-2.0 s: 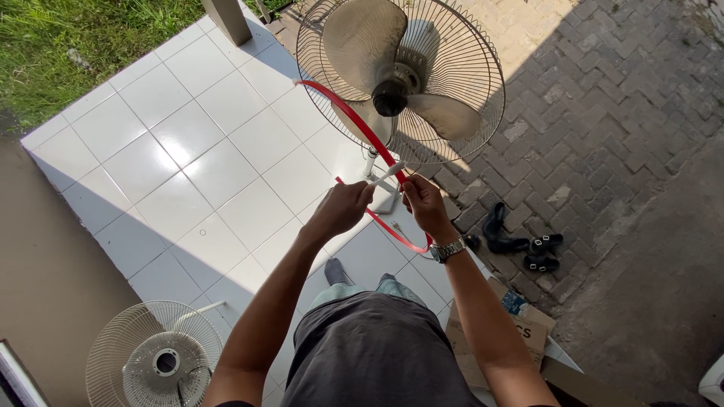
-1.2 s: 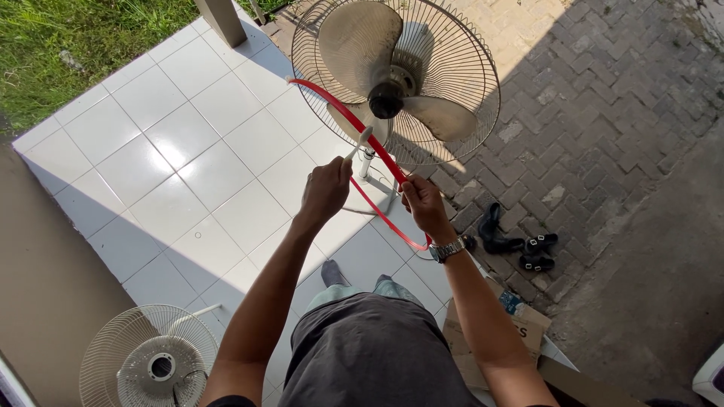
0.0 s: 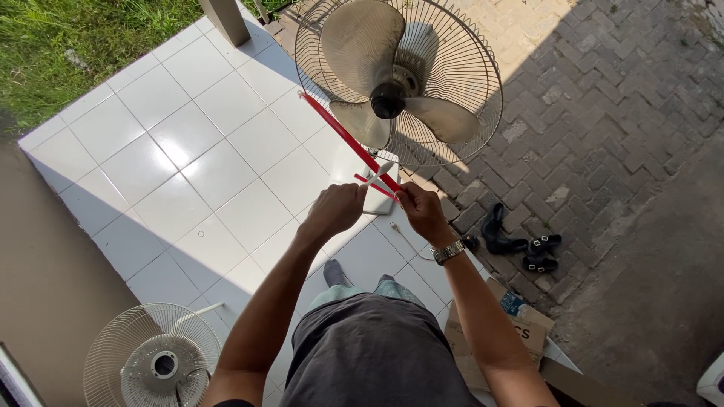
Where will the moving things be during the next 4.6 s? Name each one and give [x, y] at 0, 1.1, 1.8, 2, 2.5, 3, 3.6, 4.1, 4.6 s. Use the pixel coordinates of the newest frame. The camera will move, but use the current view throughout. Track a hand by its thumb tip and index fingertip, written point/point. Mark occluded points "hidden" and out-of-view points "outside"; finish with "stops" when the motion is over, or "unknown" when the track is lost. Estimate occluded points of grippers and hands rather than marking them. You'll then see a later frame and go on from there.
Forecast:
red plastic fan rim strip: [368, 161] [376, 156] [377, 157] [373, 160] [371, 165] [377, 161] [381, 161] [386, 157] [396, 147]
white and green toothbrush: [369, 182] [372, 177] [338, 152] [328, 148] [339, 150] [355, 155] [355, 161] [350, 152] [345, 148]
left hand: [363, 186]/[352, 211] [367, 179]/[358, 206] [335, 156]/[342, 178] [336, 149]/[346, 157] [358, 151]/[363, 149] [348, 161]/[357, 168] [352, 166]/[352, 178] [347, 156]/[350, 170] [342, 152]/[346, 165]
right hand: [396, 192]/[396, 192] [402, 189]/[401, 191] [403, 190]/[402, 192] [399, 196]/[396, 199] [399, 201]/[398, 208] [393, 189]/[390, 192] [396, 187]/[394, 186] [407, 186]/[403, 192] [416, 182]/[411, 190]

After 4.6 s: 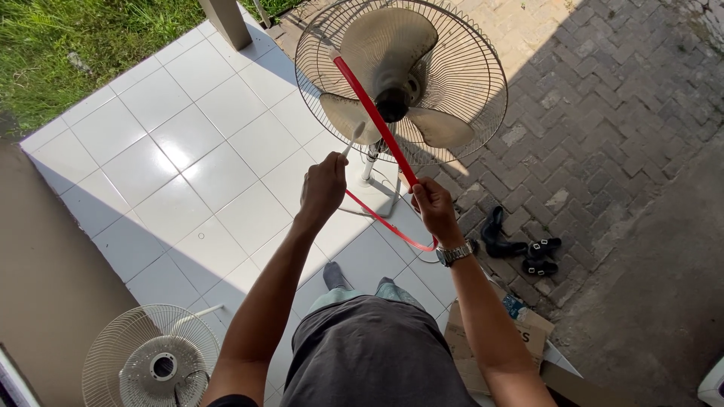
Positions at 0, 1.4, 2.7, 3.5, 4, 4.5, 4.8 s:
red plastic fan rim strip: [395, 151] [392, 160] [391, 150] [389, 152] [388, 163] [388, 163] [378, 172]
white and green toothbrush: [345, 153] [349, 146] [380, 178] [382, 178] [360, 157] [358, 149] [339, 138]
left hand: [342, 157]/[346, 169] [345, 152]/[352, 164] [374, 179]/[375, 193] [379, 183]/[372, 197] [357, 161]/[354, 176] [352, 153]/[359, 166] [351, 137]/[361, 139]
right hand: [415, 186]/[410, 194] [412, 188]/[408, 197] [412, 188]/[408, 193] [409, 188]/[408, 190] [410, 194]/[408, 195] [412, 198]/[408, 201] [404, 206]/[401, 211]

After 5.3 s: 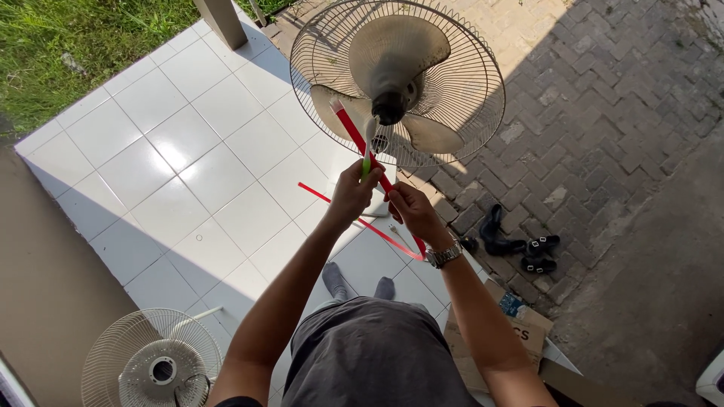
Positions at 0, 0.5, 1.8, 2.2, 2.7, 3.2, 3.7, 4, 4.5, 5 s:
red plastic fan rim strip: [386, 184] [381, 174] [390, 173] [387, 174] [384, 160] [381, 158] [382, 159] [385, 164] [388, 165] [392, 167]
white and green toothbrush: [366, 162] [379, 188] [371, 181] [355, 162] [370, 178] [370, 179] [367, 177] [344, 154] [341, 149] [347, 157]
left hand: [378, 168]/[382, 172] [373, 190]/[362, 212] [368, 182]/[365, 200] [351, 165]/[351, 184] [364, 181]/[363, 200] [364, 183]/[364, 202] [359, 181]/[355, 203] [339, 158]/[342, 182] [336, 154]/[343, 174] [342, 163]/[349, 178]
right hand: [391, 192]/[386, 203] [394, 193]/[387, 187] [402, 198]/[396, 184] [396, 194]/[391, 181] [399, 188]/[390, 172] [396, 178]/[389, 169] [397, 179]/[392, 169] [397, 182]/[390, 173] [400, 181]/[394, 174] [404, 180]/[393, 171]

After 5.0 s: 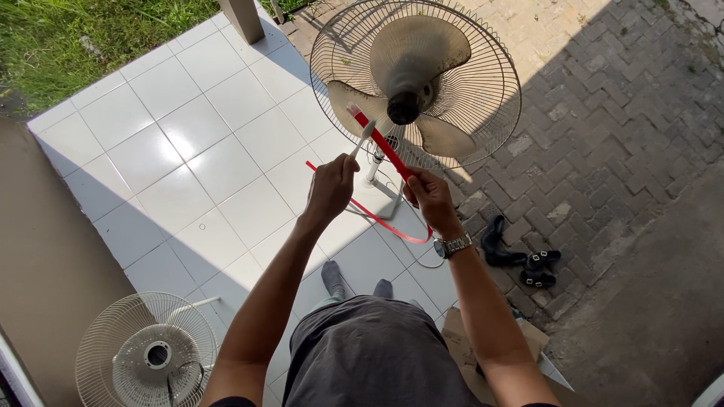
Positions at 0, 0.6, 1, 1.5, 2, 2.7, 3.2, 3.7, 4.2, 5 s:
white and green toothbrush: [355, 153] [391, 194] [382, 177] [363, 151] [346, 143] [348, 142] [337, 141] [341, 140] [357, 148] [378, 161]
left hand: [350, 157]/[356, 173] [383, 195]/[381, 208] [379, 180]/[380, 192] [360, 156]/[363, 168] [344, 146]/[343, 156] [345, 145]/[348, 161] [334, 144]/[334, 160] [338, 145]/[338, 162] [351, 153]/[348, 171] [374, 164]/[366, 179]
right hand: [410, 179]/[399, 170] [417, 175]/[404, 170] [418, 174]/[403, 170] [410, 179]/[403, 175] [411, 181]/[403, 177] [407, 184]/[400, 181] [396, 186]/[398, 179] [396, 184]/[397, 177] [399, 182]/[397, 175] [416, 166]/[401, 167]

